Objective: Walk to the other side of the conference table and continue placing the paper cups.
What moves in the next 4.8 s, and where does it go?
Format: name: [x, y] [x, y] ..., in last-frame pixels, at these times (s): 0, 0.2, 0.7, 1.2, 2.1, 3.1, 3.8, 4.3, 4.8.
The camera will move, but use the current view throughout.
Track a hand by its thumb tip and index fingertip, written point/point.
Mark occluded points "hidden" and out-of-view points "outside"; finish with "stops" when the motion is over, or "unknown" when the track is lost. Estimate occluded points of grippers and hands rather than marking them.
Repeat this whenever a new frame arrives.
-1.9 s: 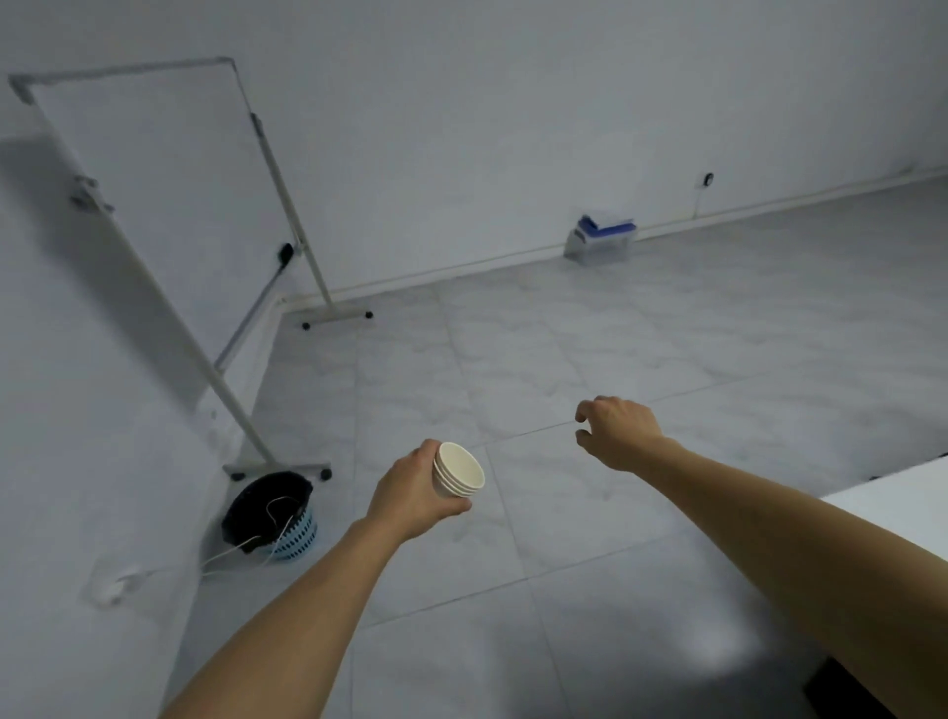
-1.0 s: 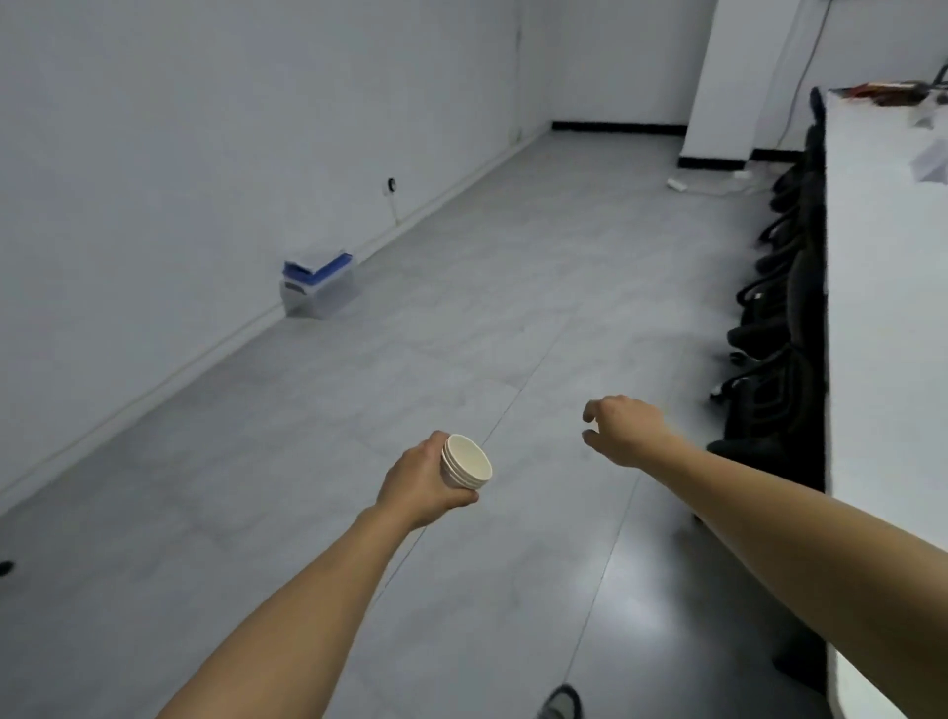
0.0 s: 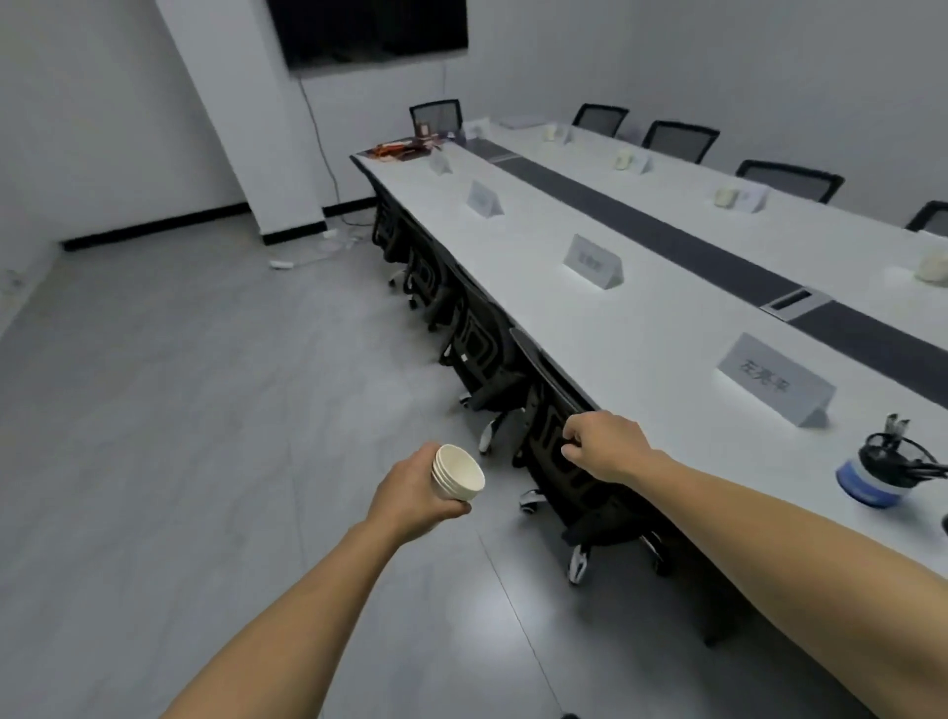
stack of white paper cups: [456, 473] [504, 412] [553, 305] [599, 259] [658, 288] [591, 249] [463, 194] [482, 178] [497, 179]
white paper cup: hidden hidden hidden hidden [794, 293] [763, 293] hidden hidden hidden
left hand: [470, 507]/[452, 459] [513, 442]/[504, 399] [558, 326]/[554, 298] [595, 274]/[603, 253] [651, 295]/[664, 284] [587, 258]/[595, 244] [460, 205]/[468, 187] [477, 187]/[485, 174] [488, 186]/[503, 174]
right hand: [566, 444]/[570, 443] [594, 401]/[596, 397] [575, 302]/[587, 310] [611, 273]/[617, 274] [822, 326]/[823, 332] [702, 270]/[701, 274] [529, 204]/[528, 208] [497, 179]/[503, 189] [508, 186]/[511, 189]

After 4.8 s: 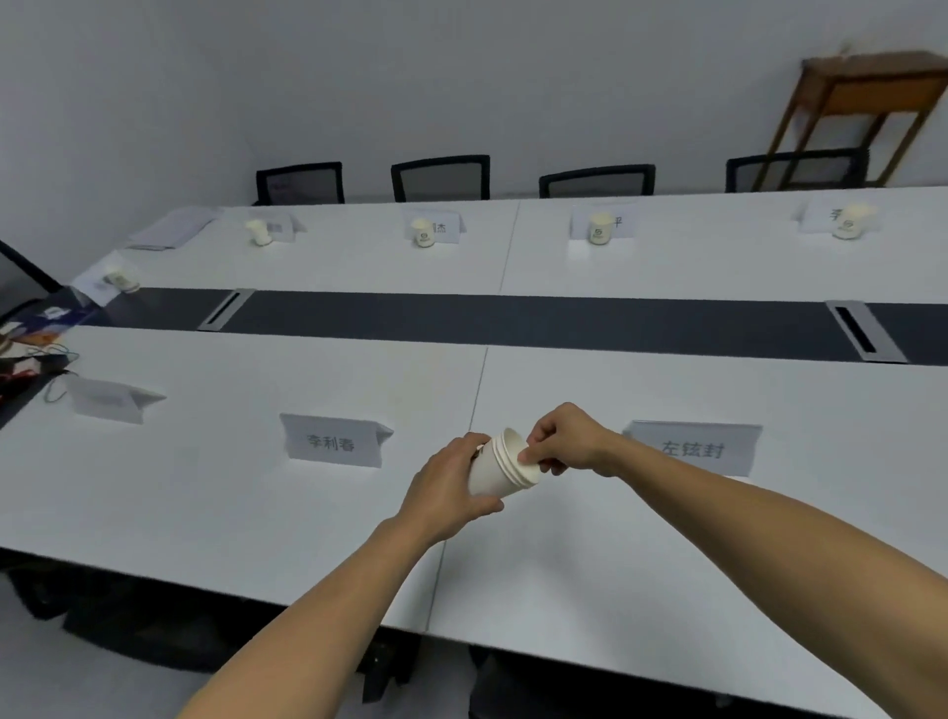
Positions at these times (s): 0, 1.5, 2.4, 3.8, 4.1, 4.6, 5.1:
stack of white paper cups: [496, 467] [544, 449] [105, 631] [105, 413] [127, 408] [189, 400] [206, 419]
white paper cup: [517, 457] [671, 397] hidden hidden hidden hidden hidden
white paper cup: hidden hidden hidden hidden [199, 404] [330, 370] [352, 404]
left hand: [503, 503]/[491, 443] [543, 473]/[536, 435] [107, 672]/[96, 607] [99, 438]/[110, 393] [121, 429]/[135, 389] [182, 418]/[195, 385] [200, 435]/[211, 405]
right hand: [527, 460]/[537, 461] [693, 394]/[704, 399] [261, 516]/[276, 507] [138, 412]/[148, 414] [167, 404]/[174, 408] [319, 357]/[325, 361] [341, 392]/[354, 396]

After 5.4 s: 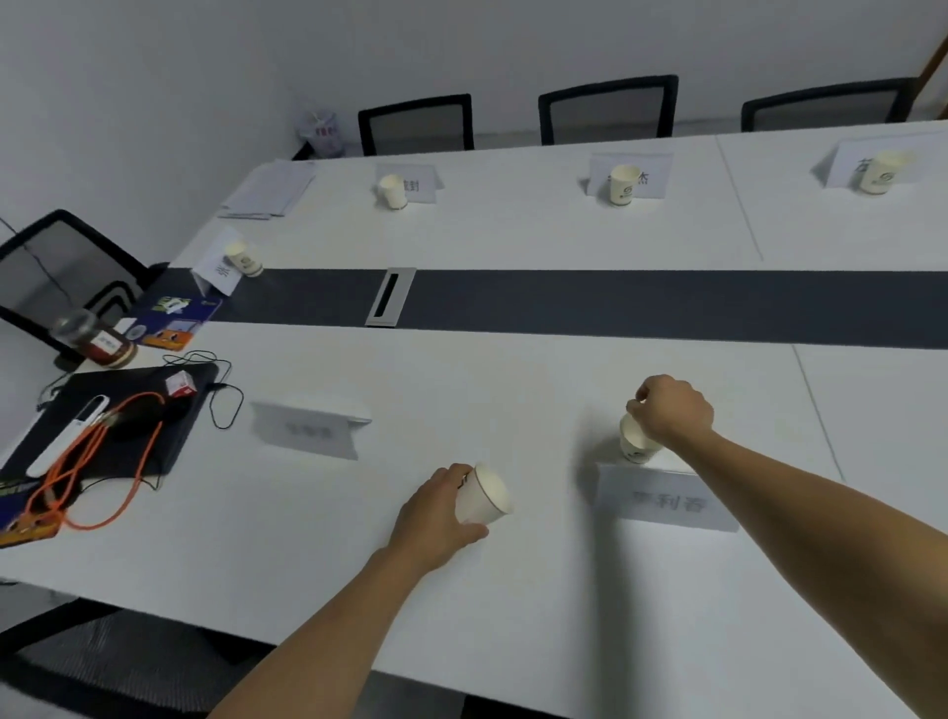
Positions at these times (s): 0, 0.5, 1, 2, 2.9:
stack of white paper cups: [480, 495] [177, 645] outside [234, 383] [316, 385]
left hand: [488, 527]/[473, 471] [189, 682]/[171, 609] outside [142, 475]/[154, 453] [215, 483]/[232, 459]
right hand: [640, 404]/[643, 404] [361, 495]/[372, 492] outside/[7, 647] [251, 387]/[257, 388] [321, 391]/[325, 394]

